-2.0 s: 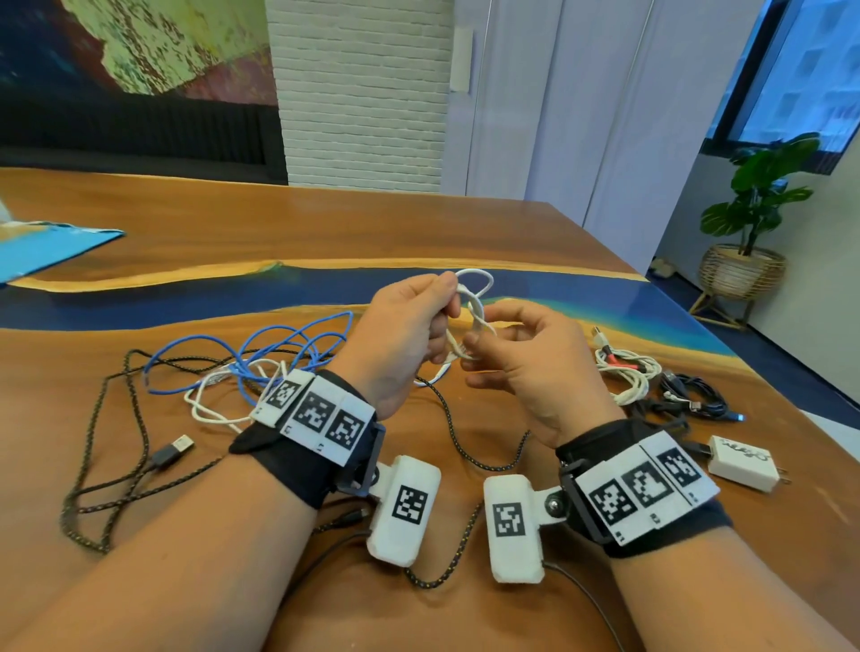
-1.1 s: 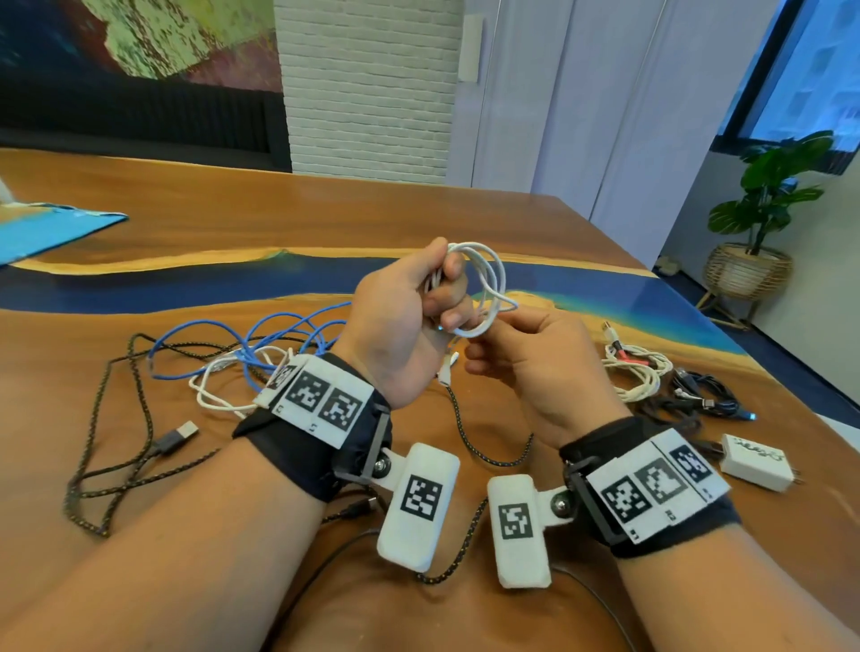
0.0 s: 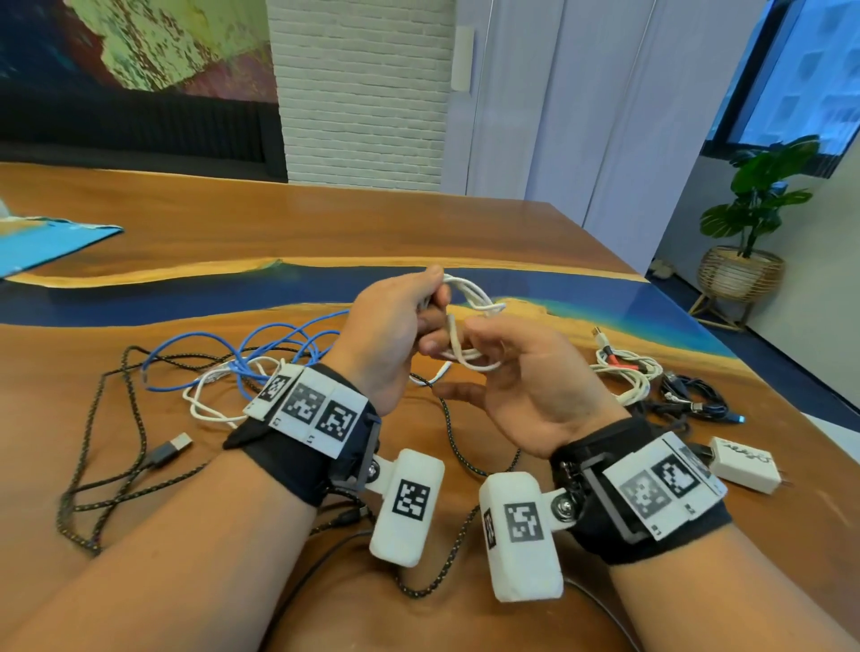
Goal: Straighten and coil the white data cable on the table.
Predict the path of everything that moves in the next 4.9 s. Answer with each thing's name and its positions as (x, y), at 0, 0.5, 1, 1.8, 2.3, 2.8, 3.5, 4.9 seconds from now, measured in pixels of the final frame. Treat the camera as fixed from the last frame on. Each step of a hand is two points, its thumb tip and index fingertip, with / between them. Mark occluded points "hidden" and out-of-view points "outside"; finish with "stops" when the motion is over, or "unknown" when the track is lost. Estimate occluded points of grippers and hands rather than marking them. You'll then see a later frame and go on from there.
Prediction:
white data cable: (469, 320) (445, 294) (455, 276) (477, 296) (473, 294) (477, 293) (488, 298) (471, 281)
left hand: (436, 267)/(445, 306) (397, 253)/(416, 280) (406, 248)/(427, 278) (445, 267)/(462, 298) (432, 266)/(448, 297) (444, 269)/(458, 303) (459, 280)/(476, 316) (449, 281)/(462, 288)
right hand: (461, 331)/(456, 351) (475, 324)/(475, 323) (466, 324)/(454, 319) (482, 315)/(477, 300) (473, 317)/(457, 338) (475, 316)/(453, 338) (482, 322)/(474, 317) (490, 313)/(486, 325)

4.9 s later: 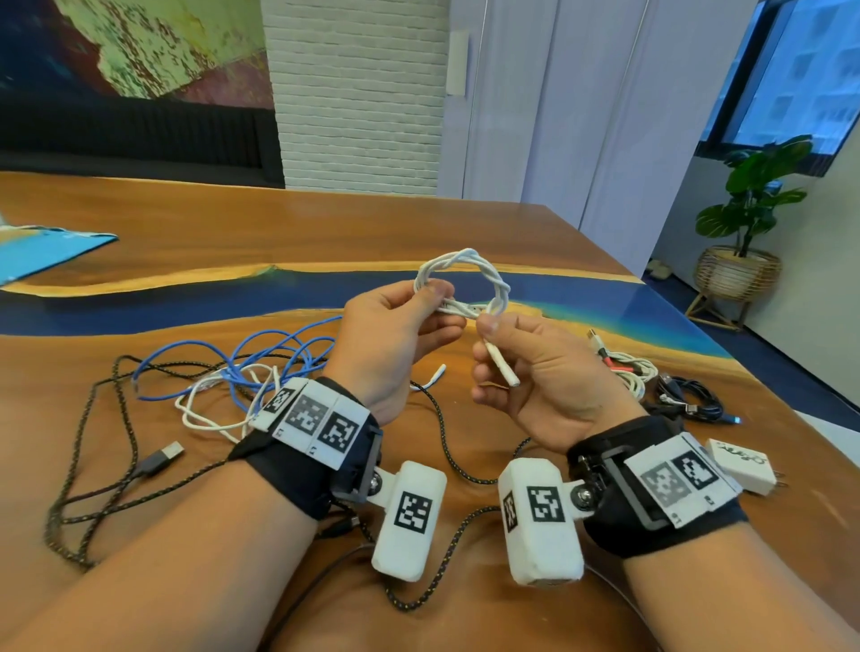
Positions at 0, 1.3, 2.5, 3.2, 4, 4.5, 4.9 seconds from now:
white data cable: (462, 286) (460, 304) (458, 295) (466, 302) (462, 303) (461, 319) (570, 328)
left hand: (441, 287)/(454, 293) (439, 293)/(466, 318) (465, 332)/(471, 307) (447, 295)/(451, 301) (455, 325)/(460, 311) (440, 288)/(452, 298) (411, 279)/(432, 296)
right hand: (481, 319)/(478, 331) (497, 317)/(491, 304) (494, 305)/(486, 297) (488, 318)/(479, 300) (492, 317)/(484, 294) (487, 320)/(485, 310) (584, 313)/(578, 313)

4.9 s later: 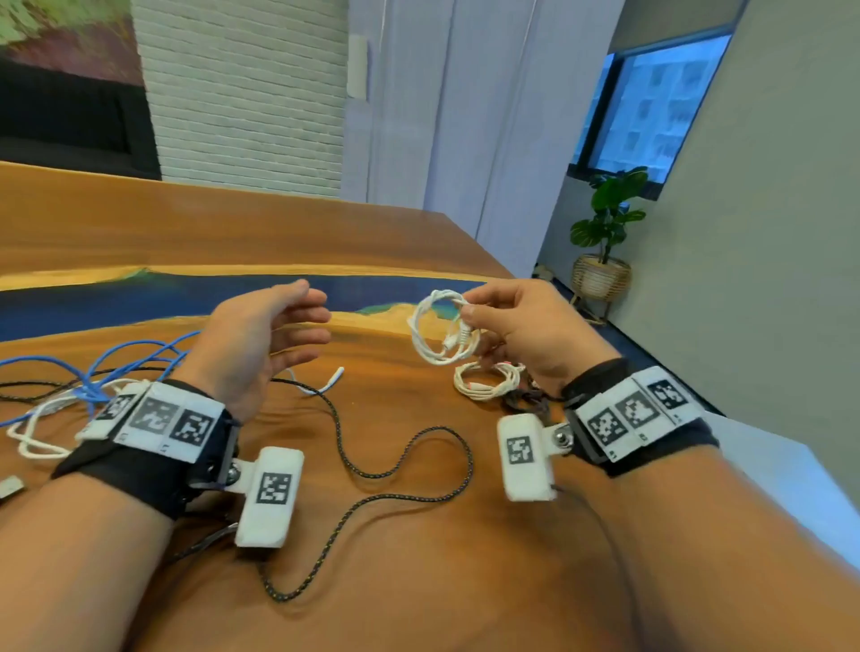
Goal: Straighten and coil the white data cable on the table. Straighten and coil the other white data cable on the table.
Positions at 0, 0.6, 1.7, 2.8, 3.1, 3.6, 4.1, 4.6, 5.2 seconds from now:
white data cable: (443, 327) (550, 417) hidden (535, 421) (535, 421) (535, 421) (535, 421) (535, 421) hidden
white data cable: (56, 419) (56, 419) (115, 351) (243, 319) (345, 325) (290, 324) (289, 336) (262, 305) (277, 328)
blue network cable: (94, 374) (94, 374) (94, 374) (259, 366) (225, 360) (117, 354) stops
left hand: (301, 283)/(323, 300) (301, 288)/(323, 302) (236, 257)/(251, 262) (315, 293)/(330, 295) (246, 292)/(265, 281) (319, 301)/(333, 323) (316, 286)/(347, 305) (241, 252)/(286, 274) (244, 248)/(280, 278)
right hand: (463, 313)/(459, 313) (558, 399)/(556, 402) (260, 317)/(264, 334) (315, 351)/(305, 334) (408, 311)/(402, 300) (378, 310)/(368, 304) (330, 349)/(326, 349) (398, 306)/(398, 306) (391, 304)/(379, 310)

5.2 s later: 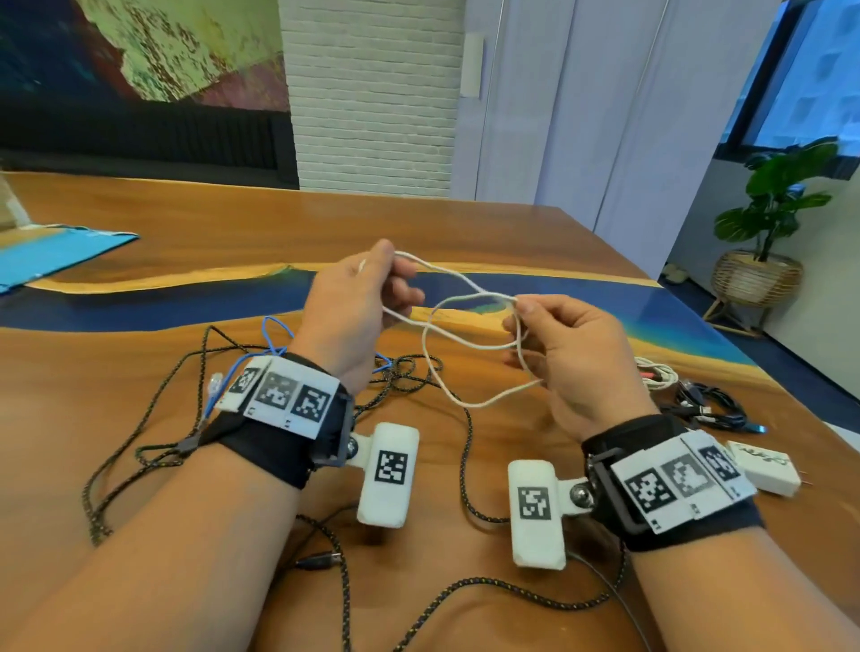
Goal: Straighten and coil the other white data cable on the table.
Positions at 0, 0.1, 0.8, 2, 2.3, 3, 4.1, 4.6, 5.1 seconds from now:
white data cable: (464, 325) (481, 310) (461, 318) (481, 359) (451, 377) (462, 353) (490, 319) (446, 305) (474, 324)
left hand: (379, 244)/(411, 273) (349, 235)/(384, 248) (289, 260)/(306, 245) (347, 249)/(374, 253) (295, 247)/(314, 241) (318, 259)/(321, 237) (450, 320)/(453, 341) (345, 224)/(363, 230) (434, 290)/(439, 294)
right hand: (521, 302)/(507, 309) (547, 304)/(533, 311) (594, 338)/(598, 296) (542, 329)/(503, 323) (498, 352)/(467, 354) (556, 346)/(538, 308) (600, 317)/(600, 271) (536, 339)/(511, 305) (534, 288)/(504, 312)

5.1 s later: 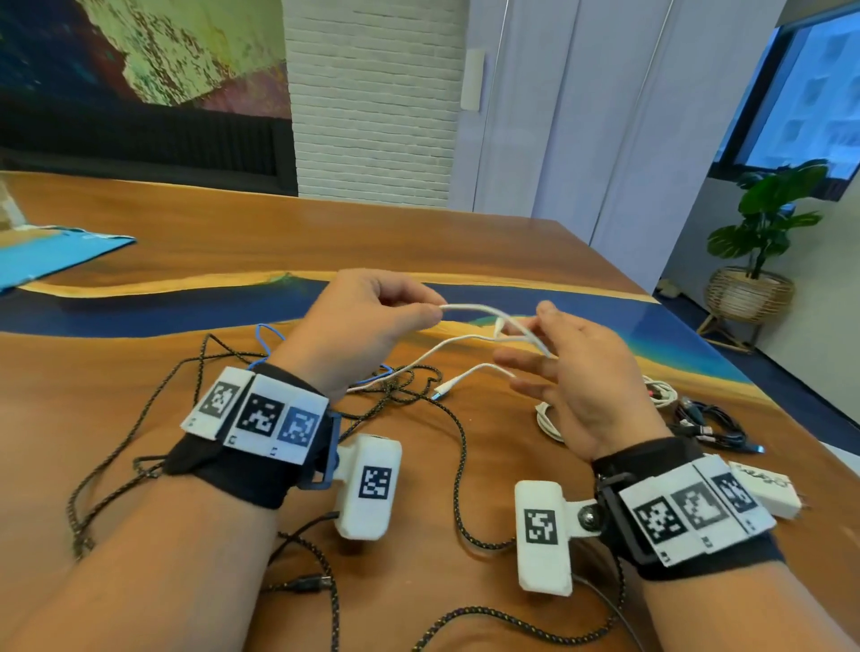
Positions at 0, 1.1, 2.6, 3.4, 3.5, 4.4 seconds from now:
white data cable: (477, 339) (479, 366) (464, 357) (438, 336) (445, 347) (451, 341)
left hand: (438, 304)/(443, 309) (490, 339)/(488, 335) (445, 310)/(476, 297) (426, 286)/(443, 256) (437, 302)/(454, 277) (456, 327)/(477, 335)
right hand: (538, 305)/(508, 327) (460, 363)/(453, 385) (480, 346)/(459, 363) (439, 376)/(422, 412) (471, 341)/(453, 379) (490, 335)/(472, 355)

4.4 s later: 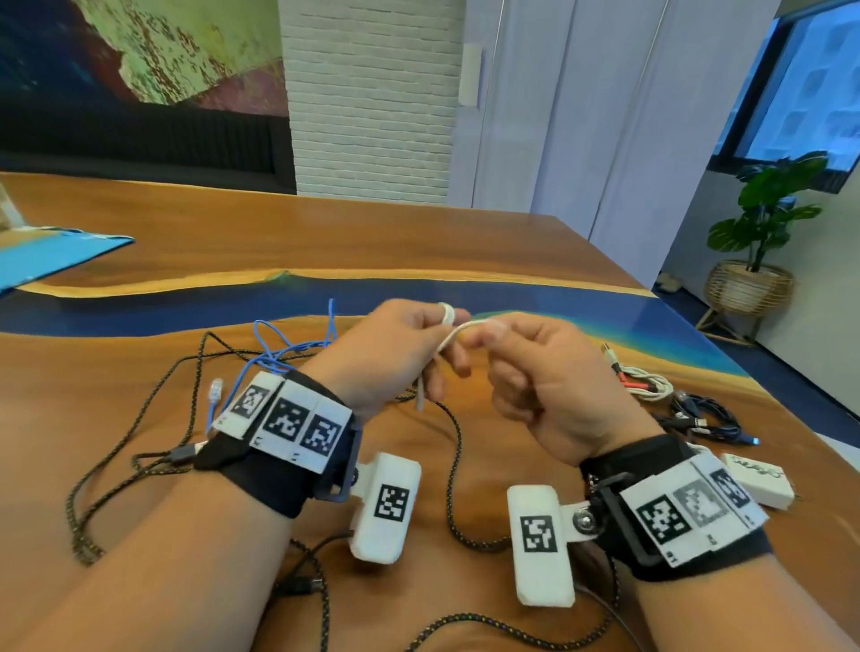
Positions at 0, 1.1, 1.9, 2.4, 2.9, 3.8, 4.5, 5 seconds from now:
white data cable: (446, 336) (465, 339) (487, 374) (473, 361) (472, 356) (456, 360) (472, 355) (483, 366)
left hand: (451, 322)/(472, 330) (462, 306)/(476, 377) (483, 315)/(451, 364) (461, 300)/(452, 353) (462, 306)/(484, 347) (456, 320)/(472, 335) (463, 312)/(478, 326) (478, 323)/(504, 339)
right hand: (484, 330)/(466, 350) (549, 285)/(529, 303) (526, 316)/(498, 321) (469, 357)/(453, 346) (456, 361)/(464, 342) (494, 348)/(481, 330) (509, 326)/(490, 327) (524, 318)/(501, 313)

